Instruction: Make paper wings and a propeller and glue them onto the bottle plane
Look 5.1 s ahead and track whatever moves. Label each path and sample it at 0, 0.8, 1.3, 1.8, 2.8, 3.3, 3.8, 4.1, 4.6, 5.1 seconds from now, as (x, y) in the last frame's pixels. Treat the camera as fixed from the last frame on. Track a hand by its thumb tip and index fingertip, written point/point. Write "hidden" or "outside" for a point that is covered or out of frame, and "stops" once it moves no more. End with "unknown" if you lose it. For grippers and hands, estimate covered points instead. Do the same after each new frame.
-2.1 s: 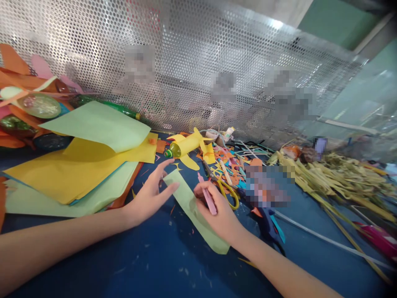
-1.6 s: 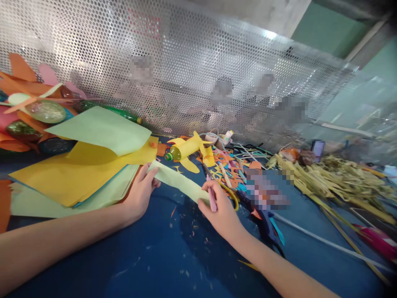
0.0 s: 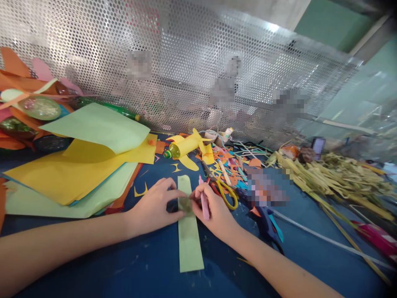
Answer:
pink pen: (203, 199) (207, 202) (205, 203) (203, 202) (202, 198) (202, 195) (201, 191) (201, 190) (204, 190) (208, 194)
left hand: (185, 210)/(188, 198) (188, 226)/(185, 188) (188, 226)/(184, 185) stops
right hand: (194, 203)/(198, 199) (196, 191)/(206, 203) (194, 195)/(204, 205) (192, 194)/(201, 203) (190, 192)/(196, 199) (190, 189)/(196, 196) (190, 186)/(195, 191) (191, 185)/(195, 189) (194, 185)/(199, 189) (199, 189)/(205, 193)

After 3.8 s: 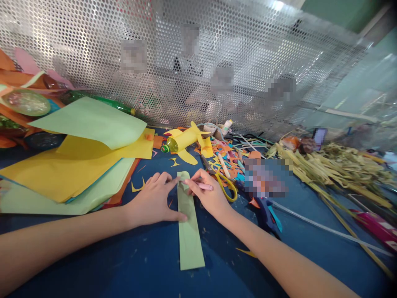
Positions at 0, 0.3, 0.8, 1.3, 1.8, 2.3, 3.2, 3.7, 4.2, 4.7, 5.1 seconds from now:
light green paper strip: (189, 221) (189, 221) (189, 220) (189, 221) (188, 221) (189, 221) (188, 213) (188, 209) stops
pink pen: (199, 185) (199, 183) (201, 184) (205, 187) (208, 189) (207, 193) (214, 182) (205, 179) (198, 186) (192, 187) (184, 189)
left hand: (187, 220)/(183, 178) (187, 220)/(183, 178) (187, 220)/(183, 179) (187, 220)/(182, 178) (187, 219)/(182, 179) (187, 219)/(183, 178) (186, 209)/(184, 182) (168, 179)/(178, 172) (172, 185)/(181, 174) (174, 188)/(184, 179) (167, 174)/(176, 168)
right hand: (188, 180)/(193, 185) (189, 179)/(193, 183) (192, 179)/(197, 183) (198, 183)/(204, 186) (199, 186)/(206, 189) (199, 188)/(207, 192) (211, 170)/(211, 183) (208, 173)/(209, 180) (198, 178)/(204, 187) (192, 184)/(194, 186) (191, 187)/(188, 187)

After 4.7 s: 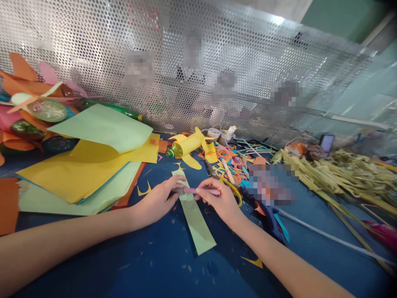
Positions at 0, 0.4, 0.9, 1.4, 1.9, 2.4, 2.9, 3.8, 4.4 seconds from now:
light green paper strip: (194, 213) (194, 213) (194, 213) (194, 213) (194, 213) (193, 212) (189, 212) (188, 205) (180, 171)
pink pen: (198, 191) (190, 193) (189, 196) (186, 197) (212, 172) (226, 170) stops
scissors with red and yellow handles: (220, 180) (220, 180) (220, 180) (220, 180) (220, 180) (220, 180) (223, 183) (216, 189) (221, 187)
left hand: (179, 192)/(189, 184) (173, 178)/(182, 173) (169, 167)/(184, 171) (169, 167)/(187, 171) (171, 167)/(180, 172) (188, 206)/(178, 174) (185, 204)/(186, 178) (188, 196)/(190, 174) (181, 166)/(182, 168)
right hand: (197, 189)/(199, 191) (196, 191)/(193, 192) (193, 194)/(188, 193) (191, 195)/(185, 195) (219, 172)/(213, 173) (218, 187)/(224, 179) (220, 186)/(224, 192) (198, 195)/(206, 189) (209, 186)/(200, 191)

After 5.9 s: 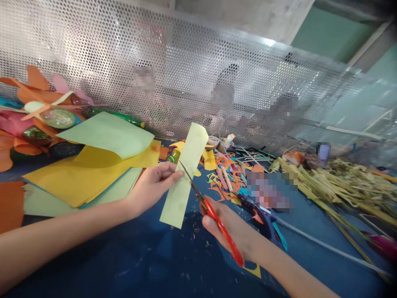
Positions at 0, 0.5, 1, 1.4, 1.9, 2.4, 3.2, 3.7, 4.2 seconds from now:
light green paper strip: (184, 175) (183, 174) (183, 174) (183, 176) (185, 180) (186, 181) stops
left hand: (184, 173)/(183, 177) (184, 172)/(182, 178) (183, 172)/(181, 178) (184, 173)/(184, 177) (188, 180)/(193, 177) (189, 181)/(194, 180) (190, 181)/(194, 181) (188, 180)/(192, 180) (187, 176)/(192, 183)
right hand: (202, 216)/(208, 222) (206, 215)/(213, 222) (203, 214)/(214, 221) (202, 214)/(210, 221) (207, 210)/(215, 230) (207, 211)/(207, 225) stops

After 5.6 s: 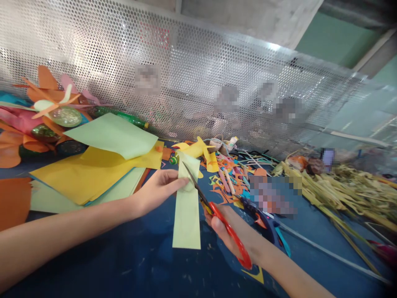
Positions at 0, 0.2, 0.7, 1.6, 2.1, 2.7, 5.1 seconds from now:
light green paper strip: (187, 197) (187, 197) (185, 188) (187, 192) (187, 190) (197, 196) (194, 191)
left hand: (191, 179)/(195, 189) (191, 179)/(194, 190) (190, 177)/(189, 189) (192, 181)/(192, 193) (190, 179)/(192, 187) (193, 181)/(194, 180) (193, 185)/(193, 182)

